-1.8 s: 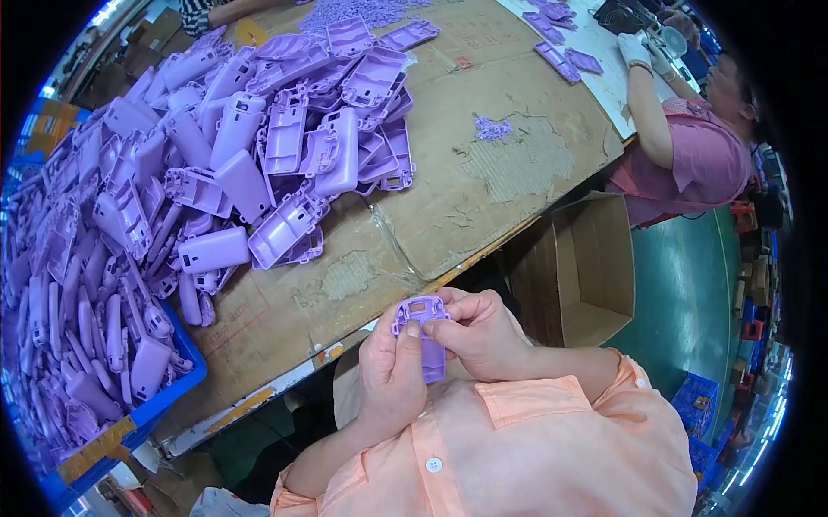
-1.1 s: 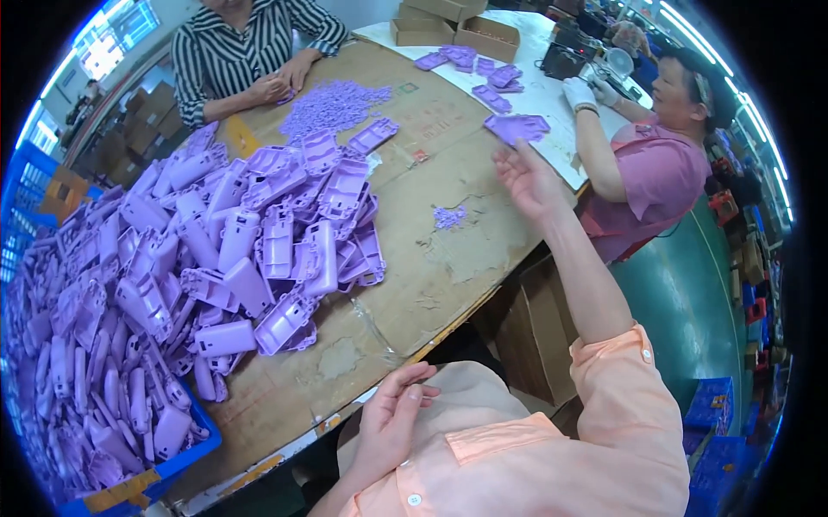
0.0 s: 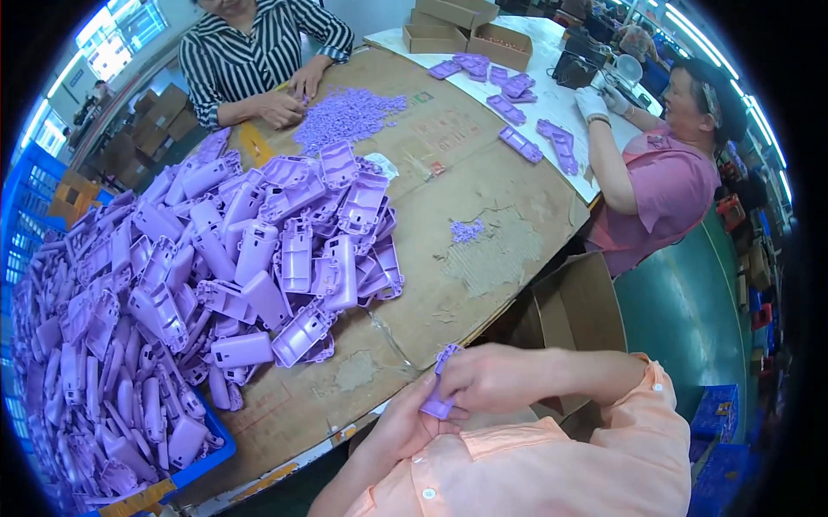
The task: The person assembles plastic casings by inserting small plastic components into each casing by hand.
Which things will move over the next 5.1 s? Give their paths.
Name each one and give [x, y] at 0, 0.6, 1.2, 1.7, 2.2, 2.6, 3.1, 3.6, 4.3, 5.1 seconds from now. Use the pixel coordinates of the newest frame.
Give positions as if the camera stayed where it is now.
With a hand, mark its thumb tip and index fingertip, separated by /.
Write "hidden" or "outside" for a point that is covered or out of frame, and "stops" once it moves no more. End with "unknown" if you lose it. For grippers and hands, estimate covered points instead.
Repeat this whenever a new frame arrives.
purple plastic casing: [442, 383] [437, 403] [415, 400] [420, 400] [419, 406] [415, 406] [410, 403] [425, 395] [413, 410] [512, 152]
small purple plastic component: hidden [455, 227] [430, 368] [416, 385] hidden hidden hidden hidden hidden hidden
left hand: [423, 377]/[456, 380] [431, 420]/[447, 380] [408, 387]/[423, 371] [406, 396]/[423, 368] [413, 397]/[426, 378] [405, 395]/[413, 370] [400, 400]/[409, 378] [411, 398]/[419, 378] [403, 402]/[413, 383] [425, 401]/[426, 375]
right hand: [463, 405]/[451, 402] [467, 244]/[467, 242] [440, 361]/[467, 364] [441, 396]/[436, 388] [446, 414]/[455, 410] [432, 397]/[443, 401] [416, 397]/[409, 394] [426, 393]/[421, 395] [417, 403]/[410, 403] [512, 169]/[509, 167]

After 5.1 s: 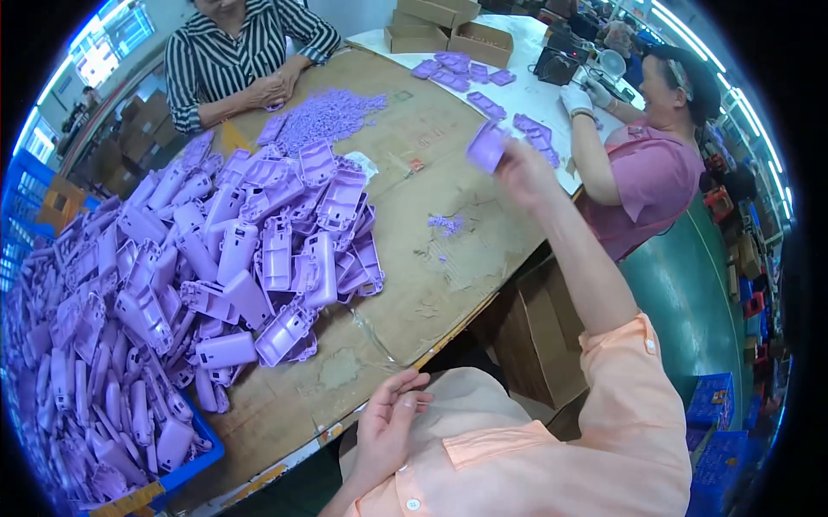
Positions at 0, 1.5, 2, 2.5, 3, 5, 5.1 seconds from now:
purple plastic casing: [488, 146] [487, 105] stops
left hand: [408, 397]/[408, 370] [388, 385]/[396, 373] [383, 388]/[390, 377] [385, 390]/[393, 378] [394, 390]/[399, 374] [380, 392]/[383, 380] [378, 392]/[384, 378]
right hand: [487, 161]/[484, 159] [448, 263]/[450, 266] [446, 264]/[446, 260] [449, 279]/[454, 280] [418, 383]/[449, 382] [407, 404]/[406, 397] [409, 400]/[407, 394]

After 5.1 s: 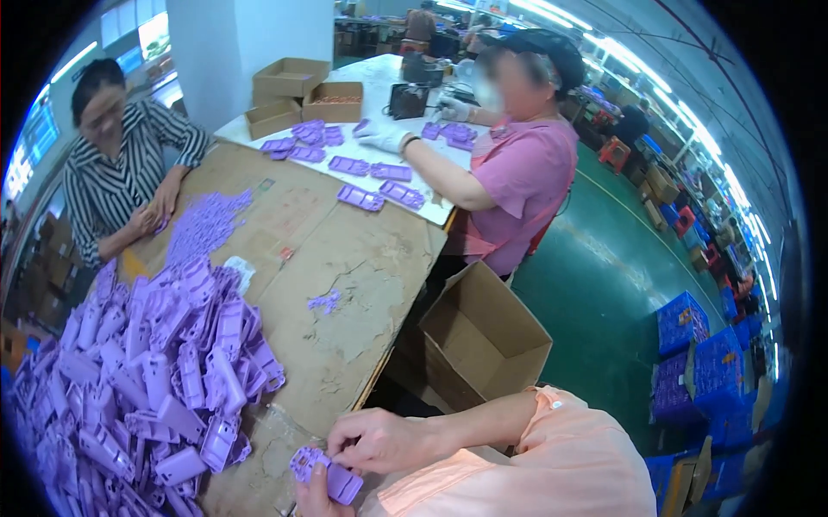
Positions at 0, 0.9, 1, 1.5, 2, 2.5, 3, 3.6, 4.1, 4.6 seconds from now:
purple plastic casing: [326, 476] [344, 466] [345, 466] [346, 466] [348, 466] [345, 470] [338, 470] [336, 472] [332, 474] [325, 468]
left hand: [320, 464]/[325, 450] [323, 464]/[345, 440] stops
right hand: [345, 464]/[342, 460] [371, 457]/[361, 449] [372, 457]/[360, 449] [369, 456]/[350, 449] [377, 460]/[357, 448] [384, 463]/[371, 459] [346, 461]/[345, 462] [347, 462]/[344, 464] [341, 464]/[349, 468] [339, 456]/[334, 459]

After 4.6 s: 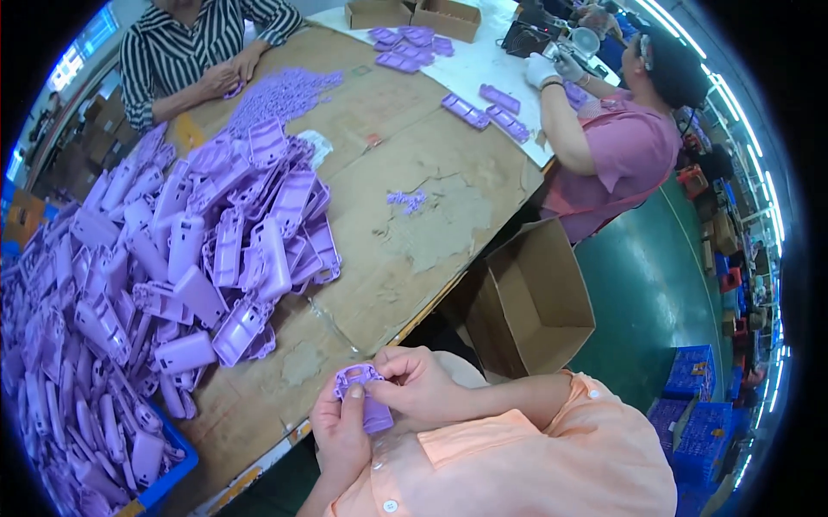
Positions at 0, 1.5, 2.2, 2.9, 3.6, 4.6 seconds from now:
purple plastic casing: [365, 397] [476, 55] [476, 55] hidden hidden hidden
purple plastic casing: [292, 200] [319, 187] [334, 355] [317, 370] [325, 373] [323, 396]
left hand: [359, 389]/[362, 369] [337, 368]/[343, 358] [301, 357]/[333, 338] [325, 364]/[325, 340] [326, 369]/[333, 343] [349, 385]/[335, 358]
right hand: [371, 382]/[365, 384] [340, 216]/[345, 216] [365, 375]/[380, 367] [416, 219]/[418, 220] [385, 285]/[390, 286] [366, 393]/[376, 398]

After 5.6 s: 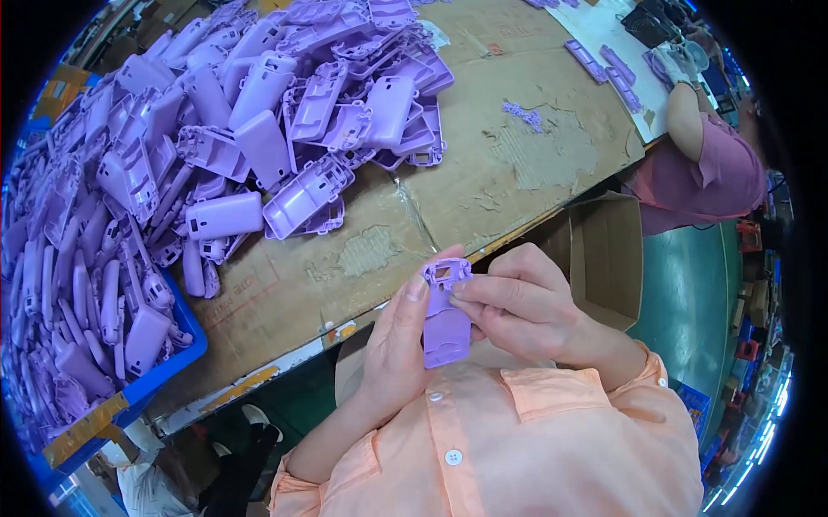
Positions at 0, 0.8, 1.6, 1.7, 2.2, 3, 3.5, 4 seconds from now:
purple plastic casing: [446, 311] [438, 311] [437, 310] [437, 312] [443, 320] [469, 229] [596, 27] [596, 27]
left hand: [412, 275]/[455, 251] [428, 286]/[453, 261] [429, 286]/[445, 253] [428, 290]/[444, 257] [438, 298]/[458, 274] [438, 289]/[426, 247] [417, 258]/[423, 238] [422, 260]/[430, 241]
right hand: [468, 302]/[483, 303] [505, 325]/[466, 306] [446, 295]/[437, 304] [444, 297]/[435, 307] [447, 306]/[446, 319] [484, 206]/[474, 201] [507, 89]/[515, 103] [400, 152]/[404, 134]

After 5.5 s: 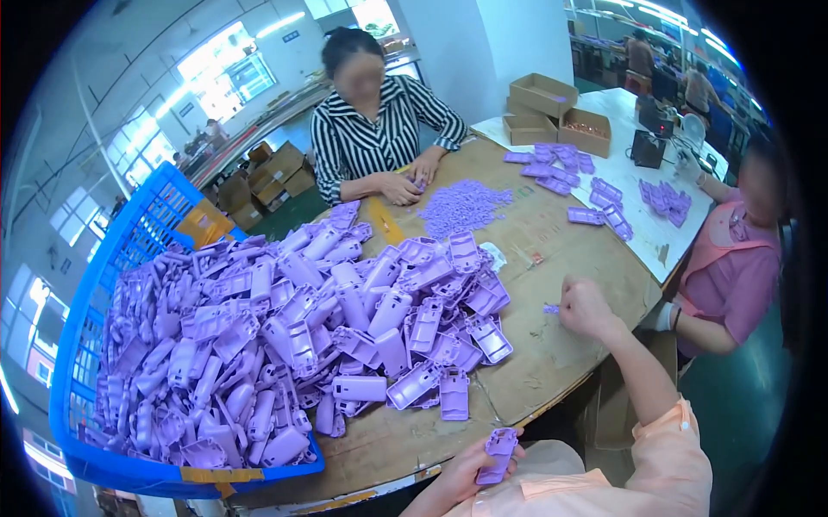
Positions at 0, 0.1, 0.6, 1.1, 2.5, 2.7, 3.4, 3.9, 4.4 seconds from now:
purple plastic casing: [497, 455] [496, 451] [486, 427] [478, 428] [498, 447] [497, 450] [502, 455] [500, 455] [589, 277]
small purple plastic component: hidden [545, 308] [504, 399] [506, 419] [503, 434] hidden hidden hidden hidden
left hand: [496, 462]/[517, 432] [494, 459]/[514, 429] [495, 416]/[496, 402] [497, 422]/[495, 403] [489, 436]/[508, 420] [495, 441]/[507, 423] [499, 442]/[513, 424] [494, 446]/[507, 429] [509, 448]/[512, 430]
right hand: [570, 305]/[570, 307] [554, 328]/[555, 332] [516, 402]/[521, 406] [522, 427]/[523, 421] [523, 454]/[518, 446] [522, 458]/[521, 453] [505, 447]/[502, 455] [505, 450]/[498, 455] [597, 278]/[590, 276]

